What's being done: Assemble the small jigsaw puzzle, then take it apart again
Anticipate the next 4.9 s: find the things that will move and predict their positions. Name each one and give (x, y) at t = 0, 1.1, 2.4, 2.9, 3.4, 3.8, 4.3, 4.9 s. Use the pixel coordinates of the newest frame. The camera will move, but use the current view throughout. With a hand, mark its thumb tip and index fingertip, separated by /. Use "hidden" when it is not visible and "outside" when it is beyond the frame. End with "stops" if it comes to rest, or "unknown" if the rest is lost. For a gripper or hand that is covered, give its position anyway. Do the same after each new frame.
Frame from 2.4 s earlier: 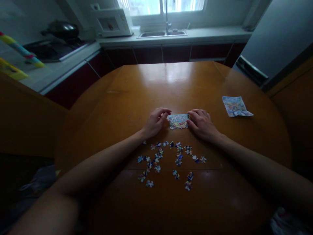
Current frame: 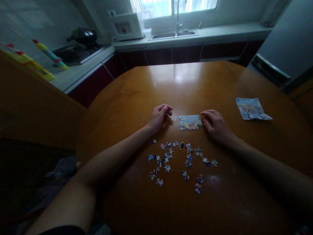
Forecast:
right hand: (203, 120)/(200, 116) (210, 122)/(206, 120) (217, 161)/(218, 163) (202, 152)/(205, 157) (202, 139)/(203, 143) (202, 138)/(204, 143) (204, 145)/(204, 148) (200, 155)/(204, 156)

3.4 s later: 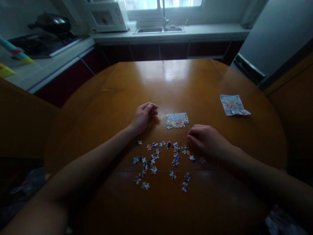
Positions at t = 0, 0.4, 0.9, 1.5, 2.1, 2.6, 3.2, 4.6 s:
blue and white jigsaw piece: (176, 163) (176, 163) (176, 163) (176, 163) (176, 163) hidden hidden (179, 136)
left hand: (152, 106)/(156, 108) (153, 105)/(156, 108) (153, 106)/(156, 108) (152, 105)/(156, 108) (153, 105)/(156, 109) (153, 105)/(156, 109) (153, 105)/(157, 109) (176, 137)/(181, 136)
right hand: (189, 137)/(190, 141) (188, 137)/(191, 142) (191, 144)/(192, 146) (187, 154)/(191, 154) (186, 153)/(188, 155) (179, 163)/(177, 163) (179, 162)/(179, 162) (180, 139)/(181, 128)

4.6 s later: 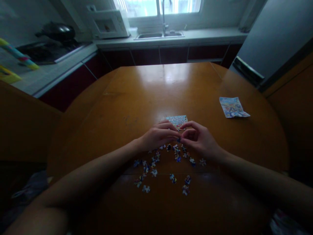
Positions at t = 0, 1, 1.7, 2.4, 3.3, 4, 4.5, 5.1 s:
blue and white jigsaw piece: (179, 139) (178, 137) (186, 126) stops
left hand: (176, 140)/(181, 139) (177, 141)/(176, 136) (168, 127)/(175, 126) (168, 127)/(175, 127) (169, 129)/(179, 128) (172, 129)/(171, 118) (171, 126)/(172, 119) (169, 123)/(171, 117)
right hand: (180, 142)/(181, 131) (181, 140)/(179, 141) (190, 129)/(187, 132) (192, 126)/(187, 129) (187, 124)/(183, 115) (186, 125)/(185, 115) (190, 123)/(186, 116) (191, 123)/(186, 115)

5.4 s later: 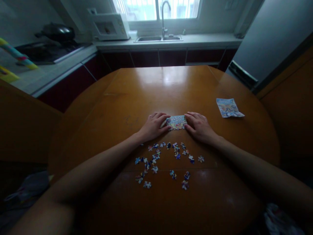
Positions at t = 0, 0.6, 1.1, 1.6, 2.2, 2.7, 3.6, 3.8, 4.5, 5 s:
pale multicolored jigsaw piece: (139, 179) (139, 179) (139, 179) (145, 164) (152, 146) (175, 124) (170, 128) (170, 128) (169, 131) (168, 131)
left hand: (171, 127)/(171, 118) (169, 122)/(171, 118) (165, 118)/(167, 116) (165, 119)/(168, 117) (161, 119)/(166, 115) (172, 129)/(172, 122) (170, 130)/(169, 127) (170, 131)/(169, 127) (168, 129)/(164, 133) (168, 128)/(163, 133)
right hand: (186, 124)/(184, 116) (187, 124)/(185, 117) (157, 167)/(149, 168) (138, 181)/(136, 181) (155, 146)/(155, 149) (177, 125)/(175, 124) (174, 130)/(173, 131) (174, 131)/(173, 132) (172, 133)/(172, 136) (171, 132)/(171, 136)

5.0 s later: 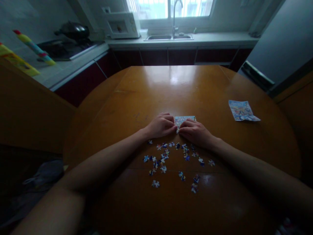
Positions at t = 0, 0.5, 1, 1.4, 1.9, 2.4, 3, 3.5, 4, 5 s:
pink and white jigsaw piece: (159, 147) (159, 147) (159, 147) (159, 147) (159, 147) (159, 147) (159, 147) (159, 147) (159, 147) (178, 124)
left hand: (178, 128)/(172, 132) (178, 128)/(172, 132) (176, 126)/(174, 131) (177, 131)/(173, 135) (177, 131)/(173, 135) (178, 132)/(175, 135) (178, 131)/(173, 135) (161, 142)/(163, 144) (156, 144)/(159, 148) (178, 125)/(175, 124)
right hand: (180, 132)/(179, 136) (181, 133)/(178, 136) (184, 129)/(180, 131) (185, 129)/(180, 132) (186, 127)/(182, 129) (183, 131)/(180, 135) (184, 131)/(181, 136) (186, 128)/(181, 130) (192, 123)/(186, 126) (182, 129)/(181, 128)

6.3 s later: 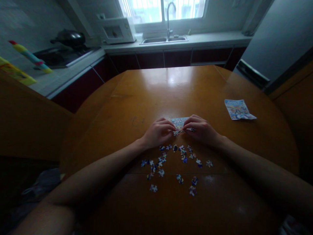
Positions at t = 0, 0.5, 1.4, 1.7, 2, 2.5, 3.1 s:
right hand: (185, 130)/(183, 133) (183, 135)/(181, 138) (191, 124)/(184, 127) (188, 127)/(183, 131) (190, 125)/(184, 128) (194, 122)/(187, 124) (195, 121)/(188, 124)

